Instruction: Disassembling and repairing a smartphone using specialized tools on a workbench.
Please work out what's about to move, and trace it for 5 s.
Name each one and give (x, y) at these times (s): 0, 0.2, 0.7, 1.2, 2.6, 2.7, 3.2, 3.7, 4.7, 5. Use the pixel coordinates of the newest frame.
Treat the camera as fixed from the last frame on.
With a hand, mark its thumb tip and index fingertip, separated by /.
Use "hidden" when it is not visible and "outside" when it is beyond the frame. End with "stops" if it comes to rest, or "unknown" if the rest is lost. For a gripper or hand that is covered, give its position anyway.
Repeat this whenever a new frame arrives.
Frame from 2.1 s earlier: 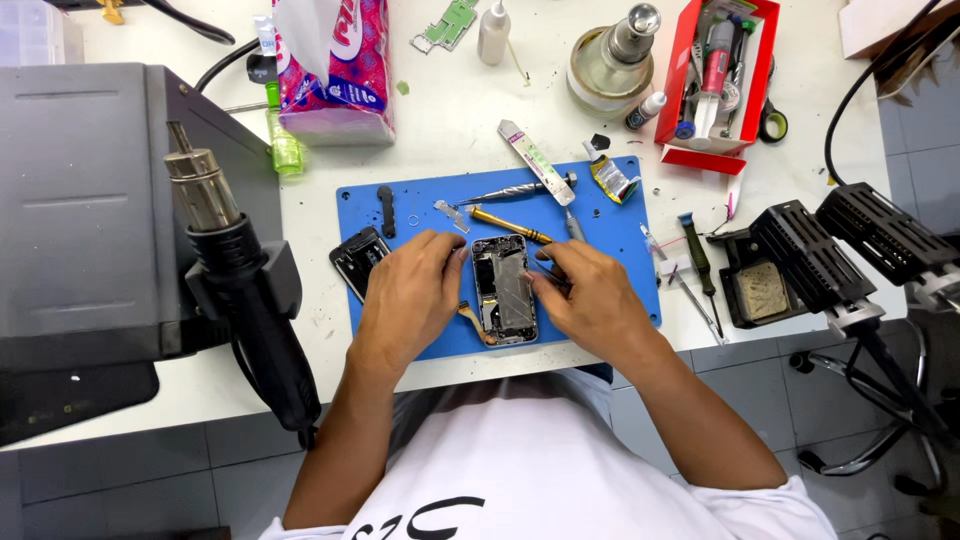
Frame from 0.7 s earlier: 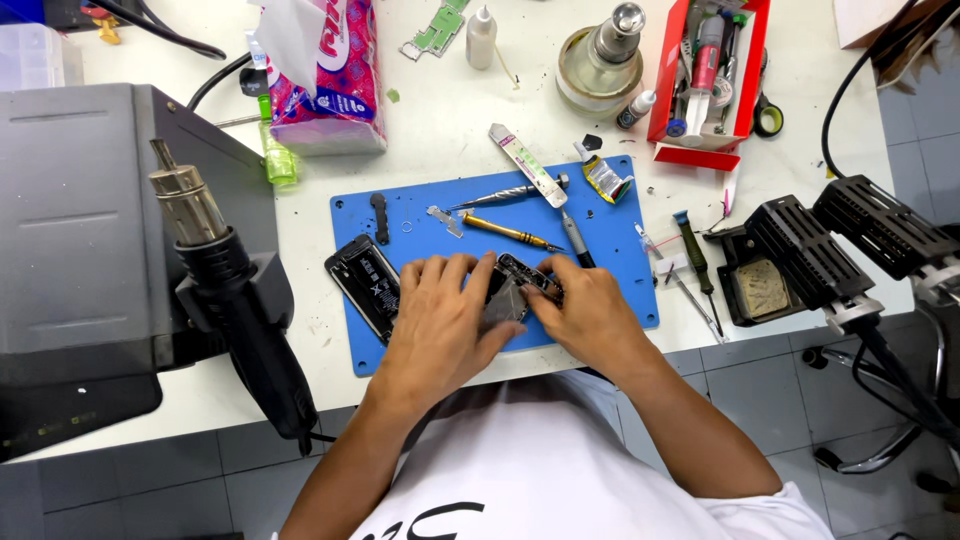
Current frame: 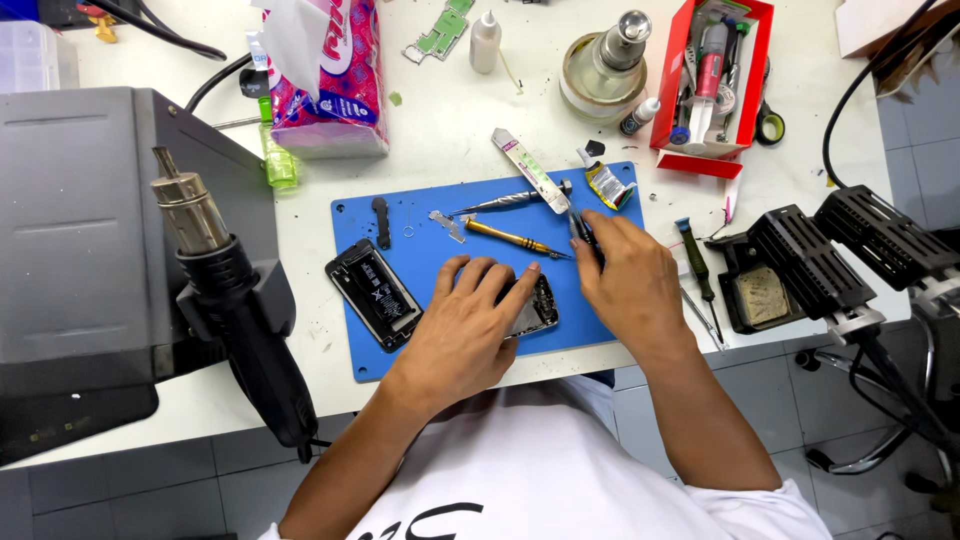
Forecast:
gold precision screwdriver: (513, 237) (513, 237) (501, 230) (561, 217) hidden hidden hidden hidden hidden hidden
left hand: (506, 342)/(534, 273) (513, 304)/(525, 255) (456, 289)/(482, 247) (503, 333)/(488, 284) (510, 328)/(499, 277) stops
right hand: (579, 241)/(583, 217) (577, 240)/(585, 212) (525, 239)/(515, 229) (556, 248)/(571, 178) (513, 289)/(514, 271) (514, 286)/(512, 270) (523, 284)/(524, 263) (518, 292)/(510, 274) (525, 276)/(509, 253) (526, 276)/(506, 248)

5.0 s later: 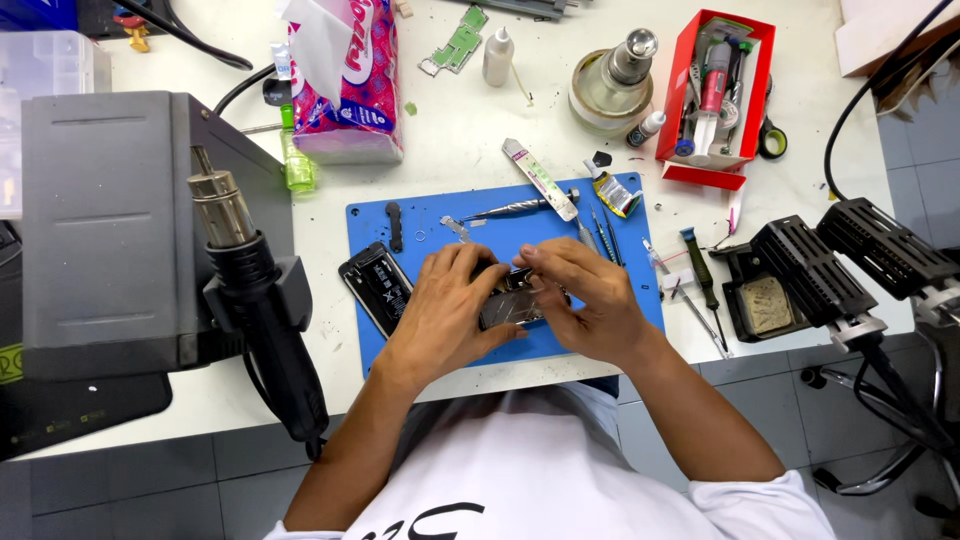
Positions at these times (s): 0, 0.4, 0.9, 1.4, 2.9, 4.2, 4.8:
gold precision screwdriver: hidden (531, 274) (536, 271) hidden (574, 250) (587, 234) (591, 235)
left hand: (522, 333)/(506, 275) (520, 331)/(506, 274) (523, 332)/(506, 270) (527, 333)/(506, 273) (516, 289)/(514, 289) (509, 298)/(501, 283) (508, 289)/(501, 278)
right hand: (533, 278)/(515, 250) (535, 275)/(520, 245) (526, 279)/(516, 242) (532, 279)/(514, 250) (578, 252)/(602, 198) (601, 226)/(629, 200) (608, 226)/(637, 200)

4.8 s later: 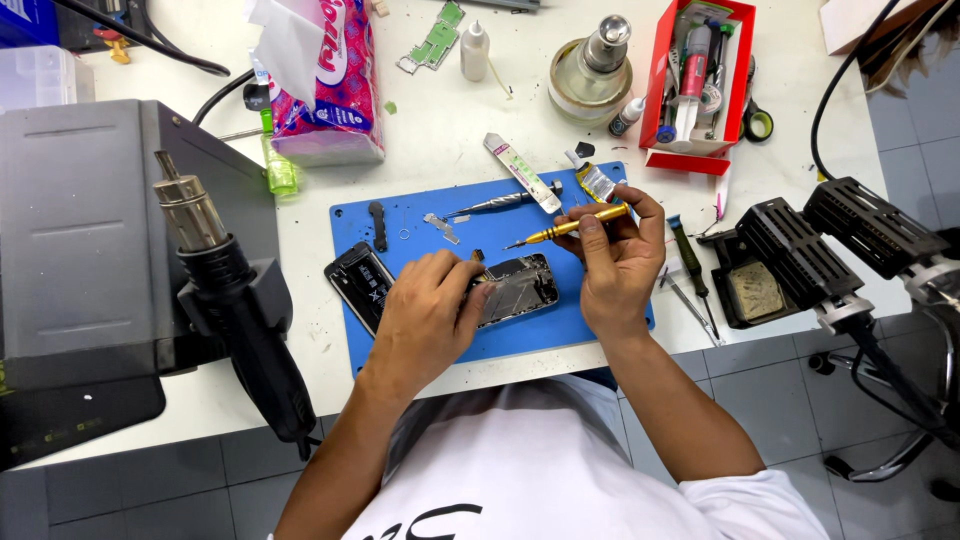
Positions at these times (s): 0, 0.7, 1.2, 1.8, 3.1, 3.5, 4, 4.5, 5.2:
gold precision screwdriver: (570, 226) (587, 205) (543, 194) (541, 195) (481, 240) stops
phone logic board: (502, 270) (466, 227) (463, 209) (472, 208) (402, 208) (437, 206) (394, 234) stops
left hand: (491, 285)/(484, 274) (433, 234)/(429, 212) (424, 214)/(435, 207) (472, 241)/(470, 202) (421, 226)/(373, 172) (442, 232)/(387, 173) (351, 254)/(323, 214) (356, 255)/(330, 217) (422, 268)/(420, 242)
right hand: (589, 217)/(618, 190) (585, 187)/(581, 138) (510, 208)/(512, 197) (515, 192)/(508, 165) (478, 226)/(467, 212) (475, 227)/(464, 204) (437, 238)/(432, 223) (440, 237)/(430, 217) (519, 319)/(501, 263)

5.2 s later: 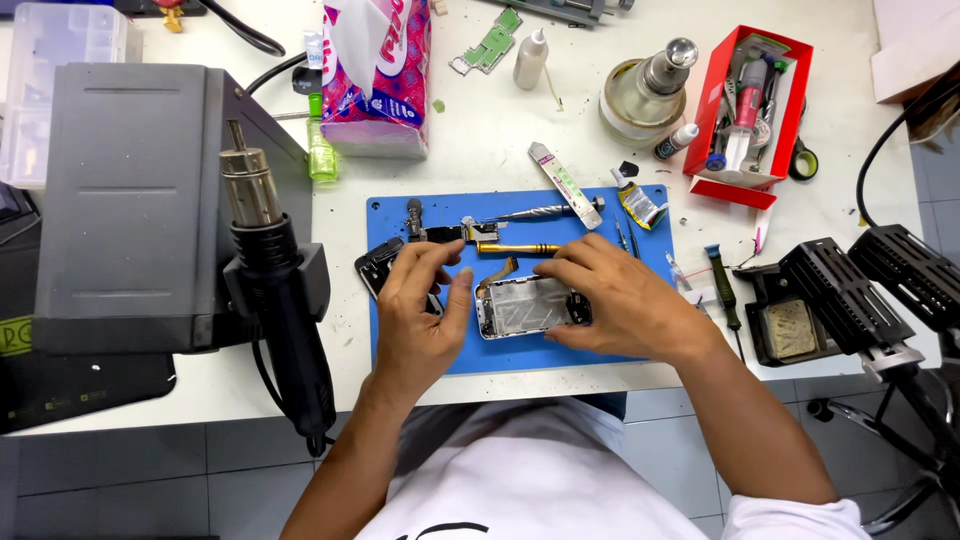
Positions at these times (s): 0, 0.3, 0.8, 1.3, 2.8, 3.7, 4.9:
open smartphone chassis: (533, 305) (533, 297) (534, 292) (539, 287) (527, 255) (531, 245) (501, 265)
green metal tweezers: (629, 245) (629, 245) hidden hidden (636, 252) (633, 269) (606, 243)
left hand: (466, 271)/(466, 244) (470, 269)/(473, 250) (470, 264)/(477, 244) (473, 272)/(478, 242) (477, 253)/(494, 224) (465, 239)/(490, 212) (440, 265)/(461, 231)
right hand: (551, 333)/(538, 274) (551, 328)/(546, 262) (551, 321)/(553, 251) (555, 317)/(560, 248) (631, 266)/(642, 238) (641, 276)/(614, 268) (580, 231)/(583, 228)

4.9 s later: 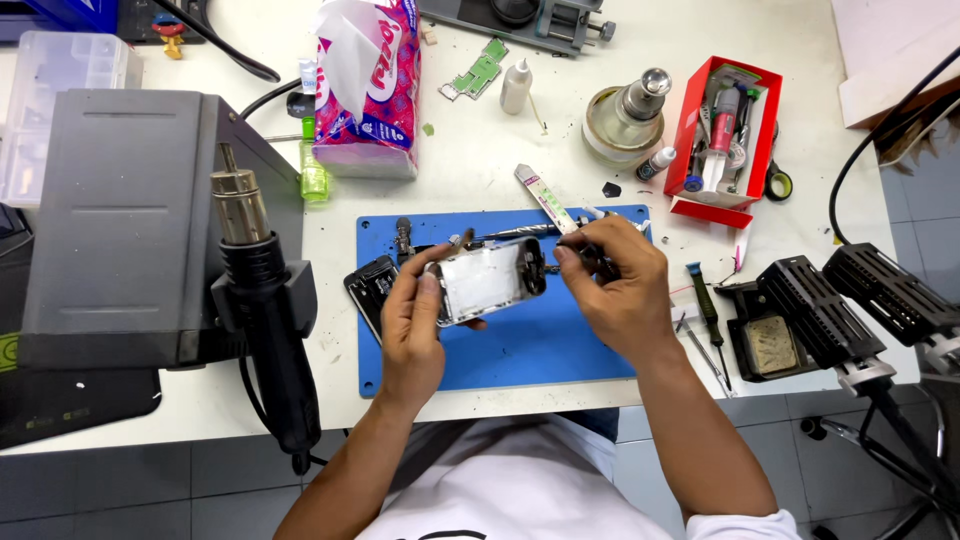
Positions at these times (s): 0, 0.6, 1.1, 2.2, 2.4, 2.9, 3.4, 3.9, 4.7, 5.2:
open smartphone chassis: (486, 280) (502, 323) (502, 332) (498, 263) (497, 260) (527, 315) (493, 288) (494, 286) stops
green metal tweezers: (585, 258) (519, 217) hidden (571, 227) (569, 227) (552, 231) (583, 231) (592, 220) (565, 280) (563, 283)
left hand: (424, 279)/(446, 247) (454, 290)/(482, 275) (478, 302)/(489, 338) (471, 281)/(459, 249) (472, 282)/(464, 248) (496, 290)/(524, 267) (465, 263)/(488, 232) (472, 261)/(489, 233) (474, 266)/(490, 224) (476, 265)/(509, 231)
right hand: (561, 246)/(563, 243) (505, 232)/(497, 228) (401, 288)/(396, 279) (537, 258)/(538, 200) (546, 253)/(537, 204) (539, 261)/(524, 224) (561, 244)/(559, 226) (554, 254)/(538, 243) (520, 270)/(525, 254) (517, 270)/(523, 254)

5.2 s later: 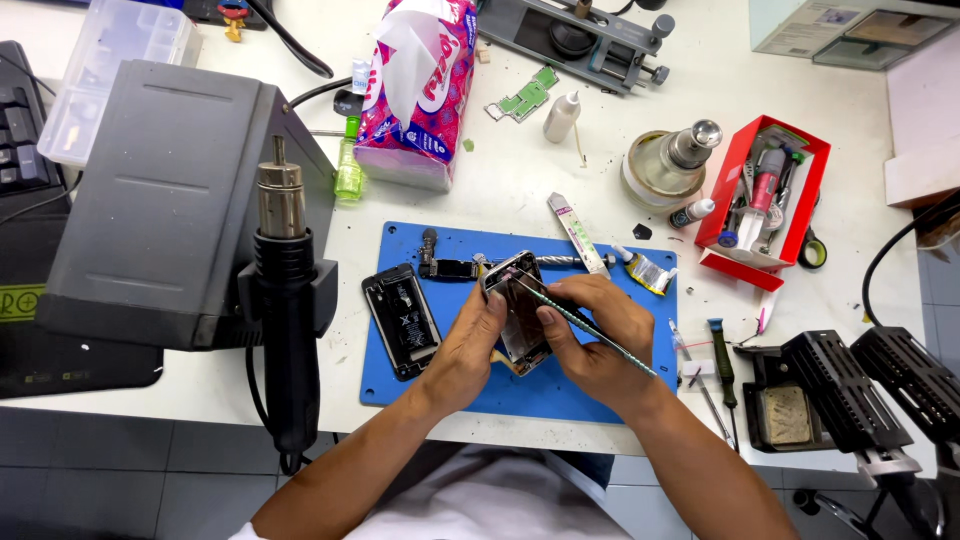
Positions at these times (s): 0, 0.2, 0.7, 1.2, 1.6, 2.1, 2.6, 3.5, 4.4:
open smartphone chassis: (519, 312) (520, 313) (520, 315) (512, 318) (522, 363) (520, 357) (507, 324) (531, 305) (524, 314)
green metal tweezers: (586, 326) (583, 327) (590, 322) (613, 311) (577, 269) (528, 241) (615, 277) (607, 293) (605, 298)
left hand: (500, 294)/(537, 262) (497, 296)/(531, 265) (502, 297)/(534, 263) (480, 290)/(518, 264) (518, 359)/(529, 338) (514, 353)/(522, 331) (453, 283)/(512, 290) (482, 292)/(494, 244) (494, 294)/(496, 246)
right hand: (542, 305)/(549, 289) (538, 304)/(548, 289) (545, 301)/(550, 290) (567, 293)/(570, 285) (529, 270)/(530, 265) (486, 243)/(487, 241) (569, 259)/(547, 249) (561, 293)/(559, 272) (560, 291)/(557, 280)

